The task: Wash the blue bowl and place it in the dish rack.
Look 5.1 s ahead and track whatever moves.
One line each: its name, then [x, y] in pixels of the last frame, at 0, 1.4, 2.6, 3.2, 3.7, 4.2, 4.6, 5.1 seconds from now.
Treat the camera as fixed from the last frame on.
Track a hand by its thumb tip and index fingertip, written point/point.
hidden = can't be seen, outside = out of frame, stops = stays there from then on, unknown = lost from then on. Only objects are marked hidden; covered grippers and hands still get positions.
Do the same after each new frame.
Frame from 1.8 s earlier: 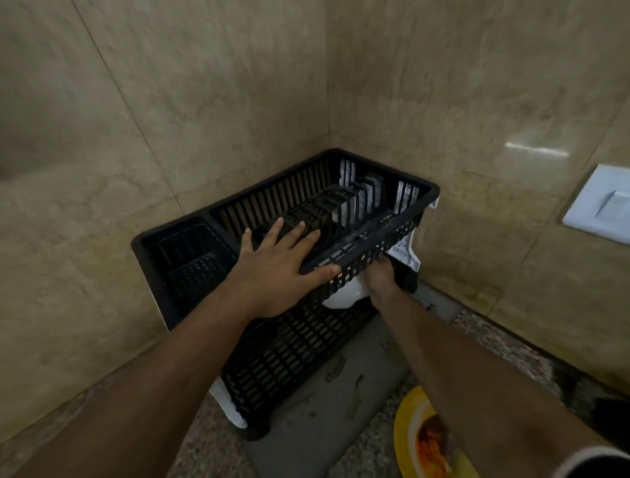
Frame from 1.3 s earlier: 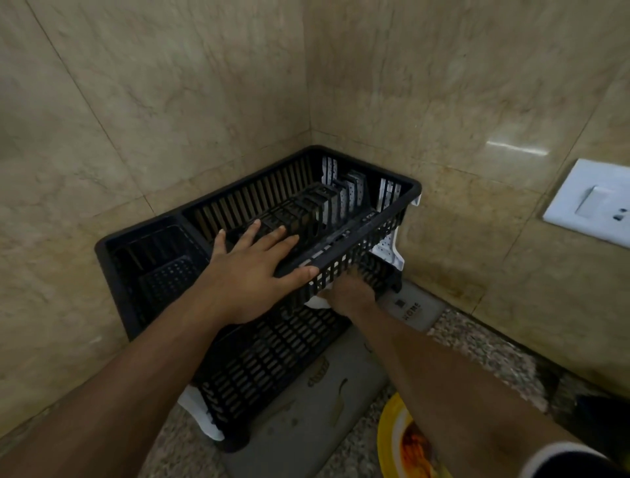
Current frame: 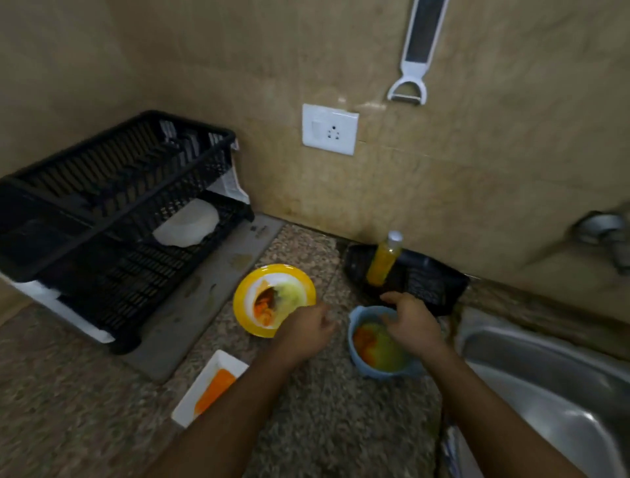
blue plastic bowl: [382, 343] outside outside [627, 358] [610, 351] [603, 359] [619, 355] [609, 354]
left hand: [337, 318]/[329, 313] [615, 327]/[619, 340] outside outside/[627, 323] [621, 366]/[599, 324] [616, 343]/[591, 323] [618, 325]/[629, 329] [622, 327]/[614, 319]
right hand: [379, 315]/[381, 298] outside [599, 371]/[600, 341] [587, 382]/[573, 357] outside/[616, 384] [584, 392]/[571, 356] [569, 401]/[560, 355] [584, 394]/[575, 365]

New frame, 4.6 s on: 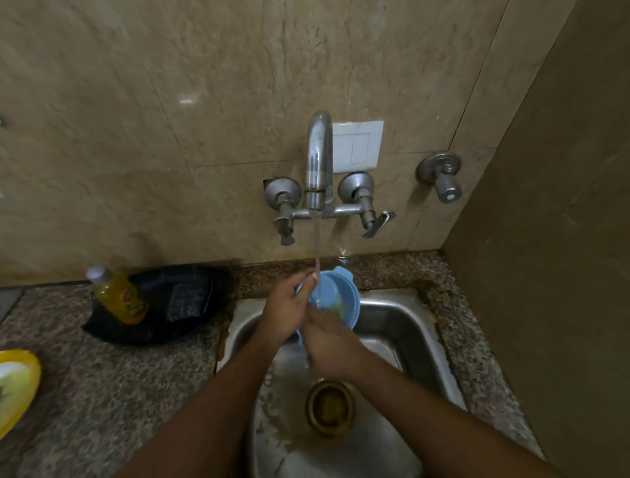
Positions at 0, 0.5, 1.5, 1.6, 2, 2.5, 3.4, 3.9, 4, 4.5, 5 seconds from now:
blue plastic bowl: [330, 301] [326, 302] [308, 288] [313, 288] [338, 301] [334, 305] [338, 301] [337, 296] [330, 303] [337, 299] [332, 300]
left hand: [312, 278]/[322, 277] [313, 278]/[315, 271] [313, 288]/[304, 267] [304, 283]/[301, 268] [322, 294]/[317, 279] [308, 306]/[317, 301] [316, 302]/[323, 292] [311, 297]/[323, 282] [306, 300]/[322, 284] [316, 294]/[325, 276] [310, 291]/[319, 277]
right hand: [310, 358]/[299, 318] [325, 344]/[317, 320] [296, 334]/[292, 316] [305, 335]/[304, 321] [330, 344]/[322, 313] [298, 325]/[298, 309] [303, 345]/[312, 293] [323, 344]/[308, 291] [325, 358]/[299, 310] [319, 360]/[308, 319] [319, 338]/[320, 286]

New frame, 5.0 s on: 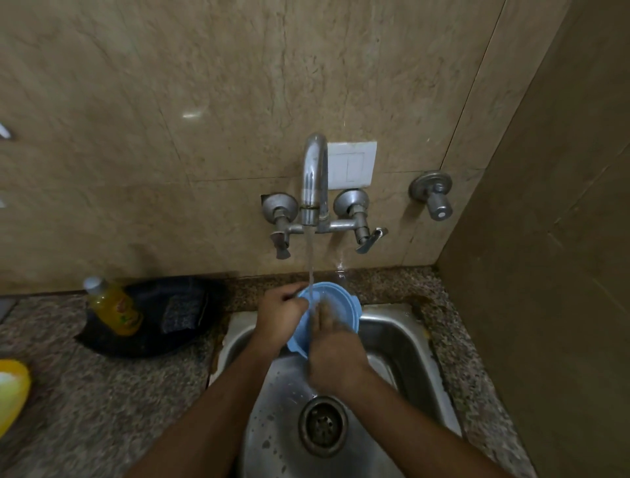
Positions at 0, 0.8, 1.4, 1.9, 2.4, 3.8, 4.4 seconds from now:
blue plastic bowl: [326, 313] [324, 311] [312, 311] [316, 321] [317, 319] [310, 324] [316, 314]
left hand: [304, 305]/[314, 291] [316, 316]/[316, 289] [294, 292]/[297, 280] [304, 293]/[315, 300] [316, 295]/[315, 295] [307, 294]/[310, 291] [312, 299]/[284, 275]
right hand: [313, 352]/[314, 300] [289, 350]/[291, 345] [278, 348]/[269, 323] [315, 363]/[307, 338] [296, 352]/[293, 337] [301, 383]/[286, 353] [302, 348]/[297, 340]

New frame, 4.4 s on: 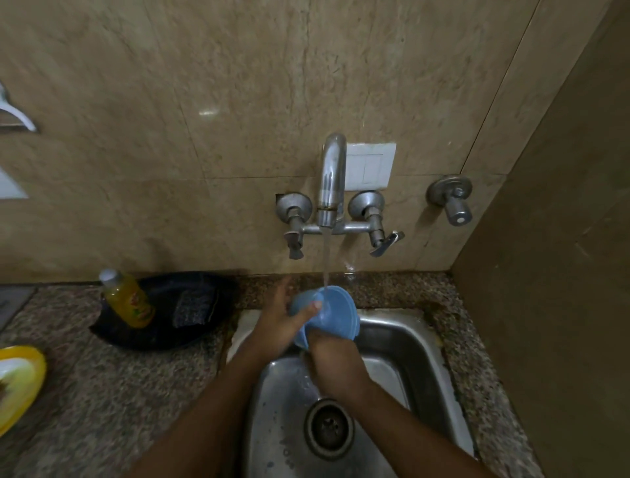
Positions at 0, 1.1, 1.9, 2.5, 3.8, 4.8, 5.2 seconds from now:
blue plastic bowl: [327, 315] [321, 312] [324, 318] [316, 304] [300, 356] [343, 312] [338, 310]
left hand: [324, 301]/[296, 275] [299, 304]/[306, 279] [307, 302]/[317, 288] [318, 314]/[300, 287] [289, 313]/[277, 335] [317, 291]/[329, 301] [319, 286]/[330, 295]
right hand: [311, 350]/[306, 341] [305, 380]/[289, 342] [307, 375]/[297, 348] [306, 346]/[301, 334] [308, 361]/[303, 348] [322, 361]/[315, 302] [326, 363]/[305, 315]

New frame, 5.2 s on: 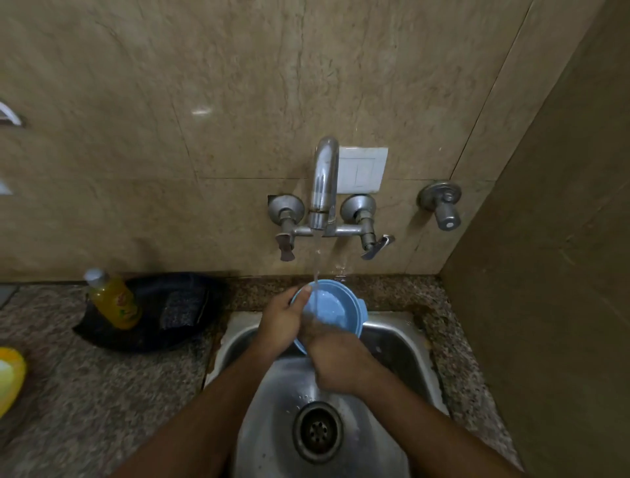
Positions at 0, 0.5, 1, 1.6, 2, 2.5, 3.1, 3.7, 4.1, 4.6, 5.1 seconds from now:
blue plastic bowl: [329, 312] [340, 307] [313, 320] [325, 322] [304, 333] [315, 343] [300, 317] [308, 314] [303, 323] [304, 326] [301, 320]
left hand: [310, 288]/[321, 297] [312, 286]/[323, 301] [288, 291]/[298, 300] [297, 310]/[302, 312] [286, 334]/[280, 298] [298, 350]/[309, 312] [273, 310]/[294, 308] [274, 301]/[290, 310] [284, 294]/[293, 304] [283, 298]/[297, 311] [281, 287]/[294, 299]
right hand: [316, 366]/[296, 317] [305, 354]/[308, 298] [316, 374]/[298, 352] [337, 375]/[317, 353] [338, 322]/[343, 297] [331, 315]/[316, 333] [315, 307]/[328, 292] [284, 331]/[294, 288] [302, 320]/[308, 281] [309, 319]/[318, 280] [310, 314]/[313, 284]

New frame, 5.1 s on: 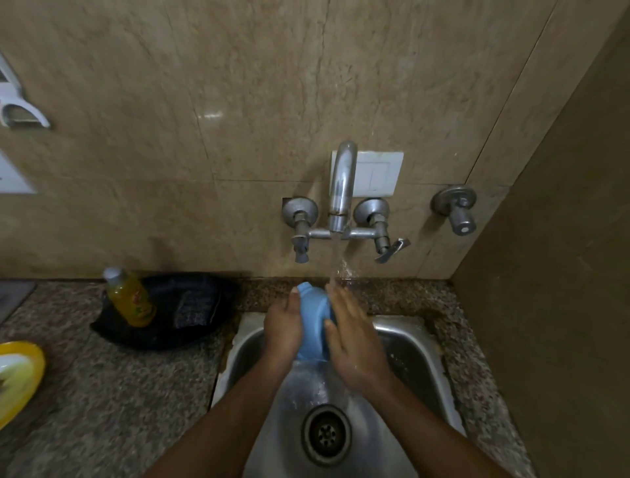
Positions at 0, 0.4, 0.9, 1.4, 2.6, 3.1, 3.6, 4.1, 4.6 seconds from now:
blue plastic bowl: [314, 321] [318, 322] [319, 312] [305, 306] [311, 319] [313, 322] [316, 325] [334, 322] [323, 303]
left hand: [294, 288]/[307, 300] [312, 300]/[326, 306] [301, 302]/[313, 301] [296, 318]/[304, 313] [294, 291]/[310, 304] unknown
right hand: [323, 315]/[326, 285] [327, 300]/[325, 282] [337, 321]/[328, 291] [320, 308]/[335, 278] [320, 301]/[316, 283] unknown

